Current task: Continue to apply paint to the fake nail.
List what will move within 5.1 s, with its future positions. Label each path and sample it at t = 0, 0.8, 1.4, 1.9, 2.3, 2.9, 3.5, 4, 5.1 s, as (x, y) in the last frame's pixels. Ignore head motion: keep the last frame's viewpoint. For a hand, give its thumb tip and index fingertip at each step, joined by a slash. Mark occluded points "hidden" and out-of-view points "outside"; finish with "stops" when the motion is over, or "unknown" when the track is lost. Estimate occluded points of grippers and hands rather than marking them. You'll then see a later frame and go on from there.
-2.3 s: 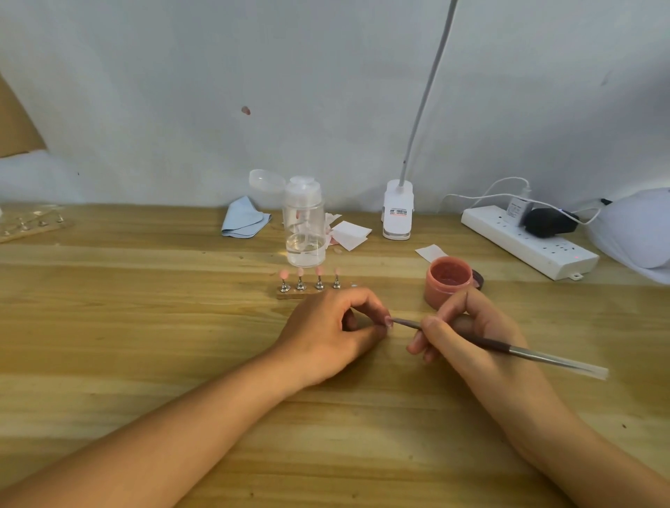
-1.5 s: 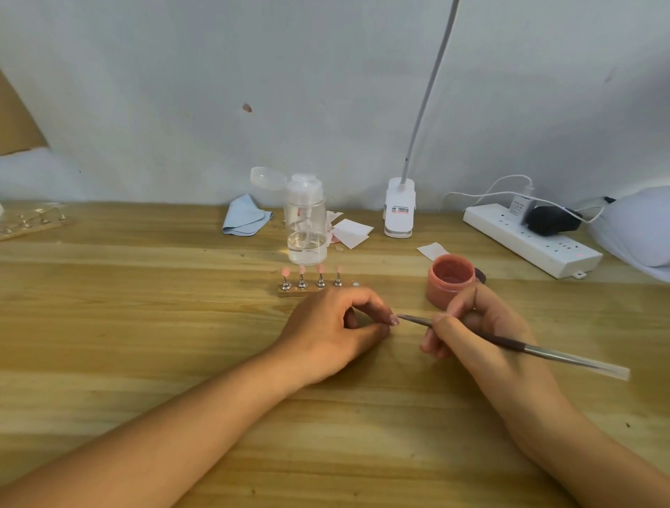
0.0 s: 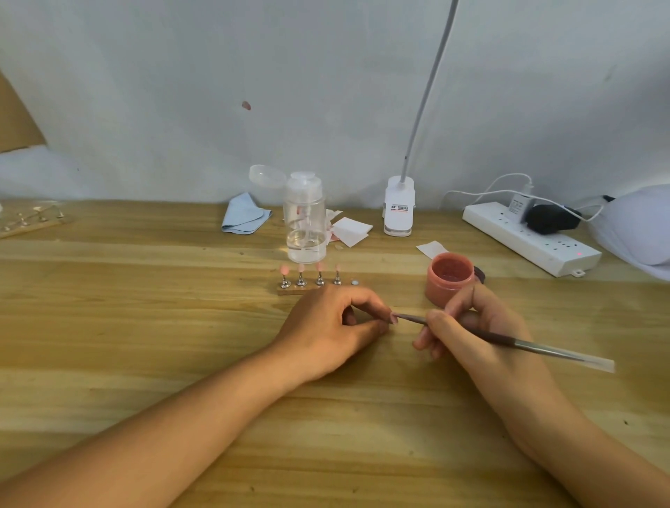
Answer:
thin nail brush with brown and silver handle: (505, 340) (508, 339) (510, 339) (510, 346) (511, 346) (537, 313) (519, 303) (515, 329) (513, 337)
right hand: (425, 313)/(444, 325) (432, 313)/(448, 326) (431, 310)/(447, 323) (427, 326)/(444, 329) (429, 325)/(446, 329) (481, 278)/(475, 269) (472, 272)/(481, 284) (441, 296)/(441, 306) (434, 322)/(449, 329)

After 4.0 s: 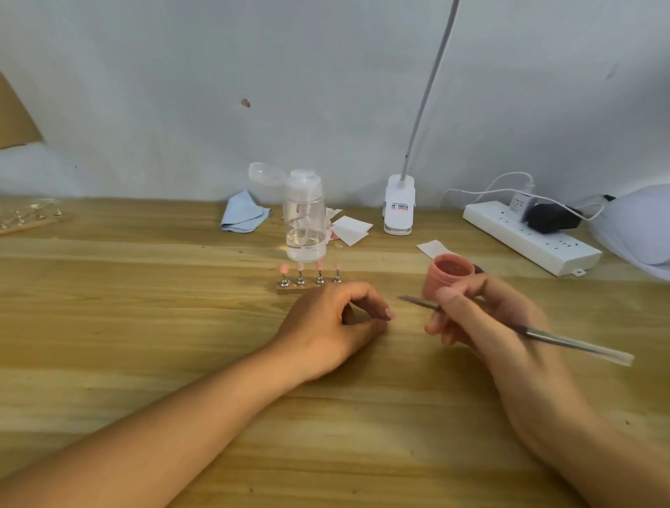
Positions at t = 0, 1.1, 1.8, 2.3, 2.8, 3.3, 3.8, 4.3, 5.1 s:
thin nail brush with brown and silver handle: (517, 329) (514, 337) (504, 338) (514, 336) (499, 338) (506, 339) (534, 333) (506, 335) (508, 336)
right hand: (442, 295)/(442, 306) (434, 321)/(450, 328) (429, 312)/(445, 322) (437, 315)/(453, 325) (424, 314)/(442, 325) (430, 314)/(448, 325) (453, 308)/(467, 316) (430, 309)/(444, 320) (433, 313)/(449, 321)

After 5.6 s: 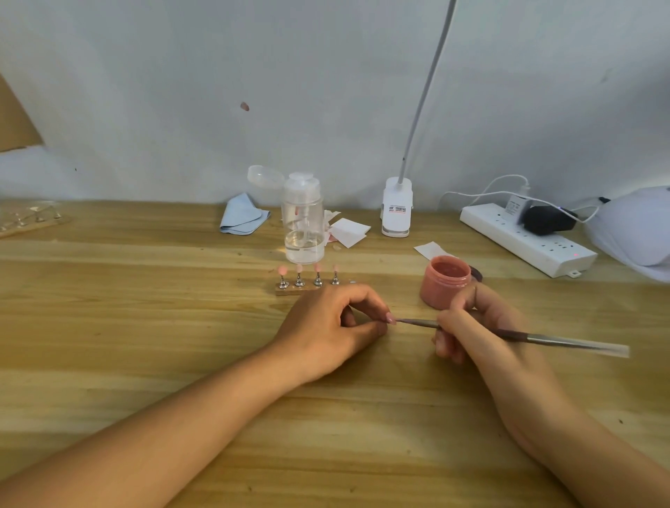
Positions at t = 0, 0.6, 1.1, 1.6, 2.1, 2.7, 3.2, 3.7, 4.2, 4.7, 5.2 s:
thin nail brush with brown and silver handle: (513, 335) (543, 339) (469, 354) (474, 360) (465, 353) (470, 354) (468, 353) (461, 355) (463, 355) (519, 331) (493, 347)
pink fake nail on a small metal peg: (390, 317) (395, 313) (406, 312) (413, 320) (422, 334) (428, 324) (432, 324) (427, 327) (427, 319) (417, 309) (418, 306)
nail holder strip with pink fake nails: (317, 289) (317, 289) (317, 289) (317, 289) (317, 289) (342, 299) (384, 330) (383, 329) (381, 326) (376, 319) (376, 317)
left hand: (387, 328)/(392, 324) (391, 321)/(395, 319) (403, 318)/(400, 302) (403, 321)/(407, 314) (415, 334)/(397, 308) (321, 308)/(319, 287) (361, 335)/(363, 313) (357, 337)/(361, 313) (355, 336)/(357, 314) (352, 331)/(350, 310) (353, 330)/(353, 312)
right hand: (433, 313)/(456, 328) (481, 274)/(483, 290) (405, 323)/(427, 291) (414, 314)/(421, 308) (417, 352)/(424, 308) (421, 347)/(429, 302) (431, 344)/(431, 307) (428, 341)/(426, 301) (436, 341)/(433, 309) (460, 276)/(458, 267) (426, 324)/(432, 321)

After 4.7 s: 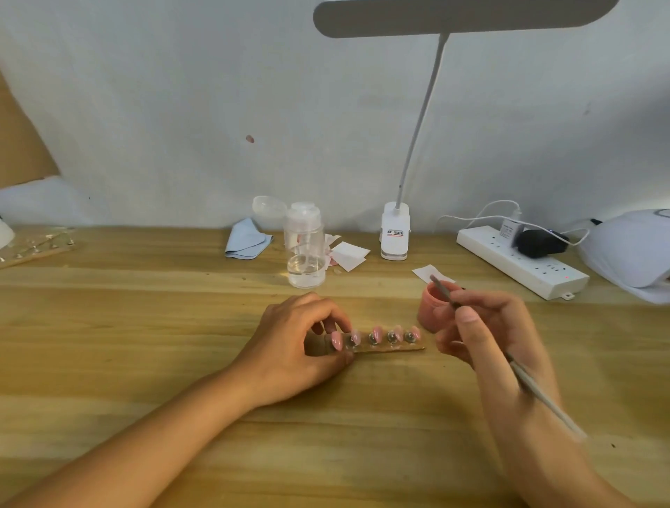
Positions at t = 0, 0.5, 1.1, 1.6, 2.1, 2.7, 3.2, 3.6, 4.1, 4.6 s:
thin nail brush with brown and silver handle: (509, 358) (487, 372) (485, 364) (487, 375) (493, 370) (492, 367) (498, 371) (499, 372) (503, 371) (527, 367)
right hand: (452, 305)/(451, 295) (423, 349)/(428, 347) (430, 330)/(438, 345) (421, 349)/(430, 353) (430, 337)/(436, 348) (432, 333)/(437, 349) (431, 342)/(438, 352) (432, 342)/(437, 352) (438, 342)/(442, 359) (479, 313)/(482, 308)

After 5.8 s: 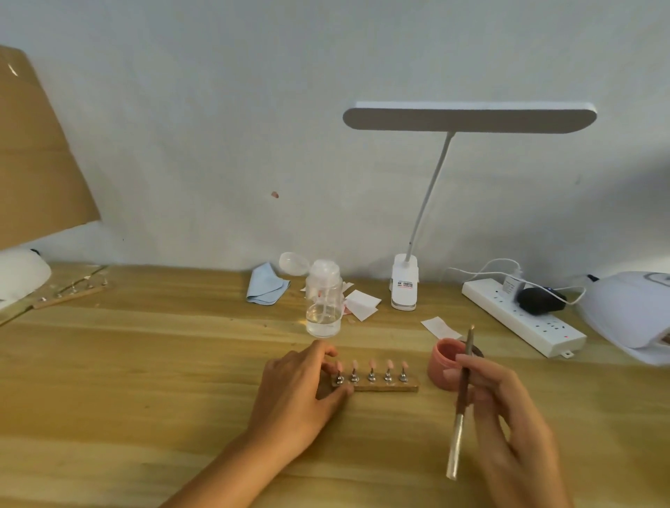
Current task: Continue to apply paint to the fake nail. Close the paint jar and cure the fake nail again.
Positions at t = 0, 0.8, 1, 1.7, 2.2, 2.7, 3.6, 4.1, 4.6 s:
thin nail brush with brown and silver handle: (462, 403) (516, 357) (514, 354) (542, 358) (516, 374) (544, 366) (504, 353) (451, 329) (443, 323)
nail holder strip with pink fake nails: (373, 383) (360, 372) stops
small pink paint jar: (447, 364) (447, 364) (447, 364) (457, 371) (469, 373) (490, 383) (457, 357) (421, 328) (411, 325)
round black jar lid: (475, 353) (472, 352) (470, 351) (498, 360) (486, 353) (507, 364) (465, 337) (425, 313) (414, 310)
left hand: (356, 383)/(341, 350) (430, 414)/(413, 374) (475, 414)/(432, 356) (481, 391)/(450, 349) (500, 399)/(471, 351) (514, 412)/(490, 363) (477, 381)/(447, 336) (380, 320)/(375, 291) (327, 391)/(328, 360)
right hand: (470, 390)/(456, 367) (467, 368)/(472, 350) (467, 363)/(472, 345) (484, 368)/(507, 347) (488, 365)/(480, 344) (500, 370)/(500, 360) (452, 358)/(477, 334) (413, 323)/(433, 311) (417, 320)/(435, 297)

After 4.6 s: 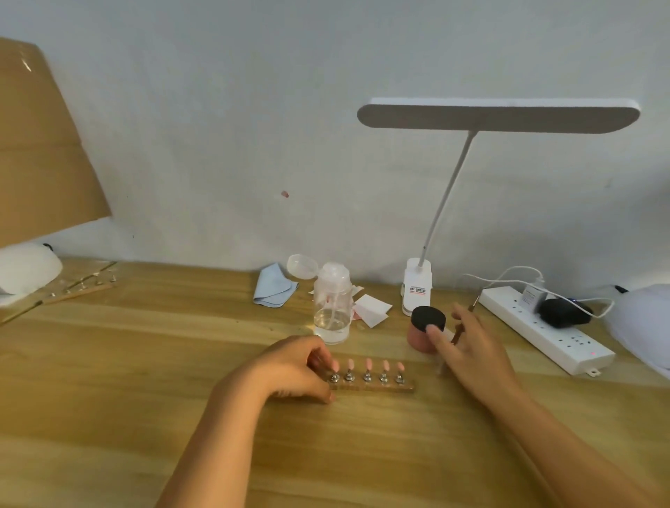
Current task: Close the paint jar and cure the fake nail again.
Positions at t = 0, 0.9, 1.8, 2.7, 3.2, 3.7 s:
thin nail brush with brown and silver handle: (459, 333) (373, 319) (362, 322) (575, 336) (618, 343) (625, 347)
nail holder strip with pink fake nails: (368, 383) (385, 391) outside outside outside outside
left hand: (333, 402)/(336, 369) (383, 339)/(391, 348) (379, 337)/(373, 345) (595, 350)/(601, 358) (639, 365)/(644, 376) (644, 370)/(646, 382)
right hand: (431, 330)/(450, 305) (366, 297)/(375, 296) outside outside outside outside

